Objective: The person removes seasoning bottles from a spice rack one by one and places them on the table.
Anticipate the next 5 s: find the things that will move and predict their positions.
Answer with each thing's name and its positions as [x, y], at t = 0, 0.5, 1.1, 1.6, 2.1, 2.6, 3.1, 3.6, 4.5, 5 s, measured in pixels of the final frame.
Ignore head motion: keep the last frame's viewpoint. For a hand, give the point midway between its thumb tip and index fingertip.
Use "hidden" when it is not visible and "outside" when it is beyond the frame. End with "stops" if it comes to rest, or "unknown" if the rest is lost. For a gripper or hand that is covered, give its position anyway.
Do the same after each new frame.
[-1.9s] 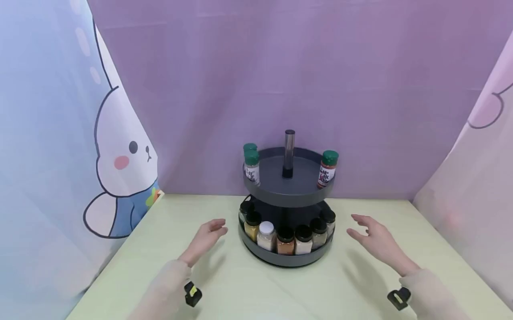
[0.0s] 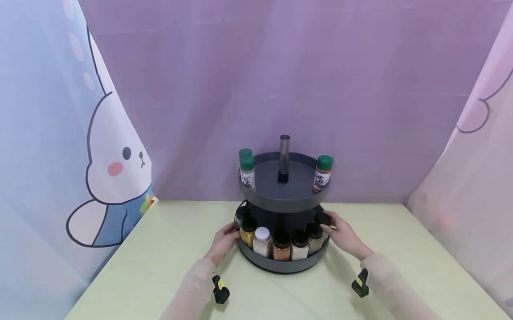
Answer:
black-lidded jar of gray seasoning: [322, 227] [323, 226] [323, 225] [322, 219] [329, 216] [348, 219] [364, 225] [374, 231] [377, 235] [378, 236]
right hand: [321, 218] [322, 219] [322, 216] [322, 208] [332, 205] [348, 207] [364, 213] [376, 218] [380, 221] [380, 223]

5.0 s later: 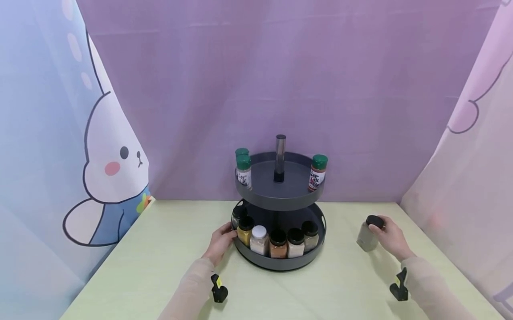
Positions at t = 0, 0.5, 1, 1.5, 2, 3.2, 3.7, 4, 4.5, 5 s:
black-lidded jar of olive-brown seasoning: [310, 236] [310, 236] [310, 236] [310, 236] [311, 235] [312, 232] [315, 226] [320, 222] [331, 225] [348, 227]
right hand: [374, 221] [374, 220] [348, 210] [313, 231] [303, 236] [304, 235] [309, 223] [314, 220] [325, 222] [343, 226]

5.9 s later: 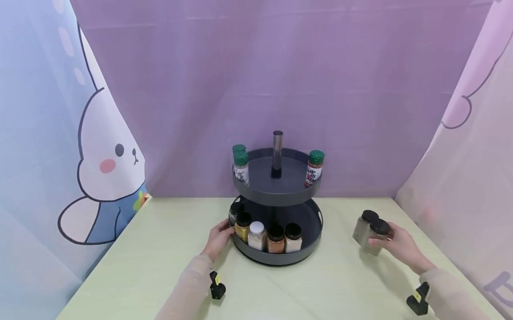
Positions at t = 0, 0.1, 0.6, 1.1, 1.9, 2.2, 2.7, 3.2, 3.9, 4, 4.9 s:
black-lidded jar of olive-brown seasoning: [376, 236] [378, 238] [385, 241] stops
right hand: [372, 234] [374, 235] [382, 239] [383, 239] [385, 239] [385, 239] [385, 236] [386, 224] [366, 213] [361, 214] [308, 224]

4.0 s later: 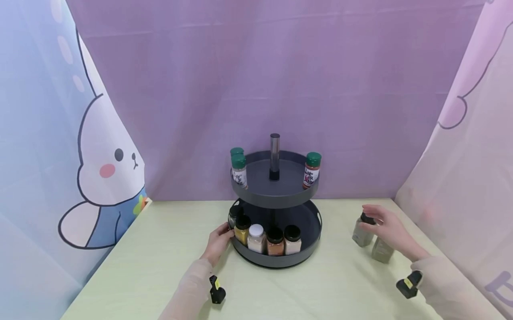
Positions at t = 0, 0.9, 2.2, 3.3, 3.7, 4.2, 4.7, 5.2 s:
black-lidded jar of white seasoning: [293, 240] [293, 240] [293, 241] [293, 240] [295, 238] [298, 233] [300, 229] [313, 227]
right hand: [359, 215] [306, 226] [284, 240] [282, 241] [285, 237] [289, 229] [291, 227] [307, 228]

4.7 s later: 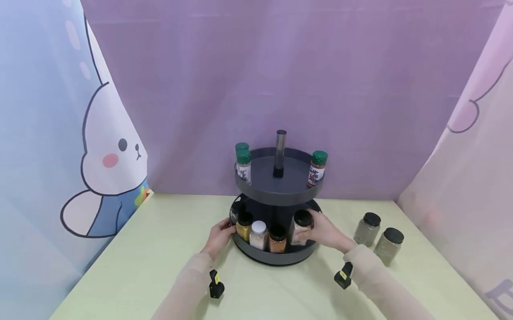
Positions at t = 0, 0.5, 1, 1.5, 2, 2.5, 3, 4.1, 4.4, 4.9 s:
black-lidded jar of white seasoning: [301, 228] [316, 226] [331, 231] [355, 242] [378, 253] [391, 264] [398, 266] stops
right hand: [293, 225] [309, 226] [324, 230] [349, 237] [373, 252] [386, 259] [393, 263] [393, 263] [394, 263] [397, 259]

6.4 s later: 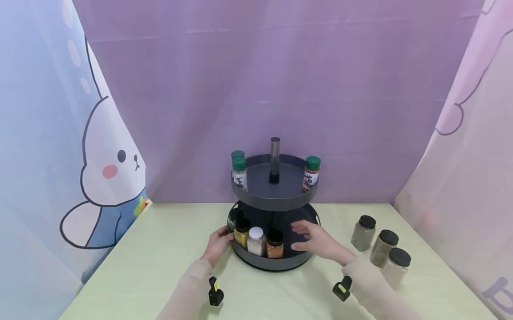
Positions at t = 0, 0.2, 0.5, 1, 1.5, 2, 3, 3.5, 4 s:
black-lidded jar of orange-red seasoning: [275, 244] [275, 244] [274, 245] [276, 244] [276, 244] [276, 243] [299, 231] [318, 227] [335, 224]
right hand: [289, 235] [283, 237] [273, 240] [267, 245] [266, 246] [267, 244] [291, 227] [310, 224] [328, 222]

